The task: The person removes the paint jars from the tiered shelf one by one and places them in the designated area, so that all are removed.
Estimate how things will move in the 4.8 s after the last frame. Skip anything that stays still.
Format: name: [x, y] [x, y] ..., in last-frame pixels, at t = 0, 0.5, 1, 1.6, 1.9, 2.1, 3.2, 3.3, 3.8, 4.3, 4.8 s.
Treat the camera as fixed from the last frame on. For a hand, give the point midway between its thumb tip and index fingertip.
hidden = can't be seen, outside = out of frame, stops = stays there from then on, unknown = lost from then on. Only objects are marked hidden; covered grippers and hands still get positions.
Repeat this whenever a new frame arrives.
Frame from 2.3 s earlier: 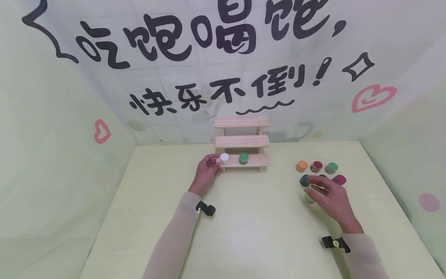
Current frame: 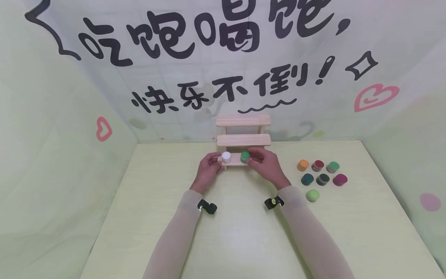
green-lidded paint jar: [245, 157] [245, 158] [247, 158] [254, 160] [258, 162] [260, 163] [278, 172] [280, 174] [295, 180] [309, 184] [324, 189]
right hand: [248, 155] [246, 156] [248, 156] [255, 159] [259, 161] [261, 161] [280, 172] [282, 173] [296, 180] [312, 183] [328, 189]

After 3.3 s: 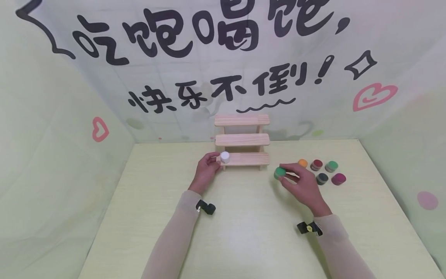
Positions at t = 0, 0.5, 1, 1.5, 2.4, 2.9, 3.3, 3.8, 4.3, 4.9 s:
green-lidded paint jar: [279, 174] [294, 180] [309, 184] [323, 189] [331, 195] stops
right hand: [281, 173] [296, 180] [311, 183] [327, 189] [334, 194] [335, 194] [337, 189] [331, 180] [316, 174] [301, 162]

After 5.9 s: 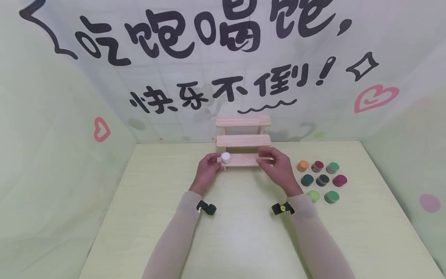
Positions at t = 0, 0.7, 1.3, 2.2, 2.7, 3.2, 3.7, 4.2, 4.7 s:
white paint jar: [226, 158] [226, 158] [225, 157] [236, 159] [248, 162] [261, 161] [271, 161] [286, 168] [306, 176]
right hand: [259, 155] [235, 154] [226, 156] [235, 159] [248, 161] [262, 160] [272, 161] [288, 168] [307, 176]

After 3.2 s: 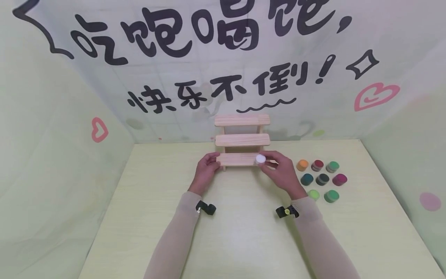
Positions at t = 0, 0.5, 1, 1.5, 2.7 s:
white paint jar: [260, 160] [270, 161] [286, 167] [305, 175] [347, 196]
right hand: [261, 160] [271, 160] [287, 167] [306, 176] [349, 196]

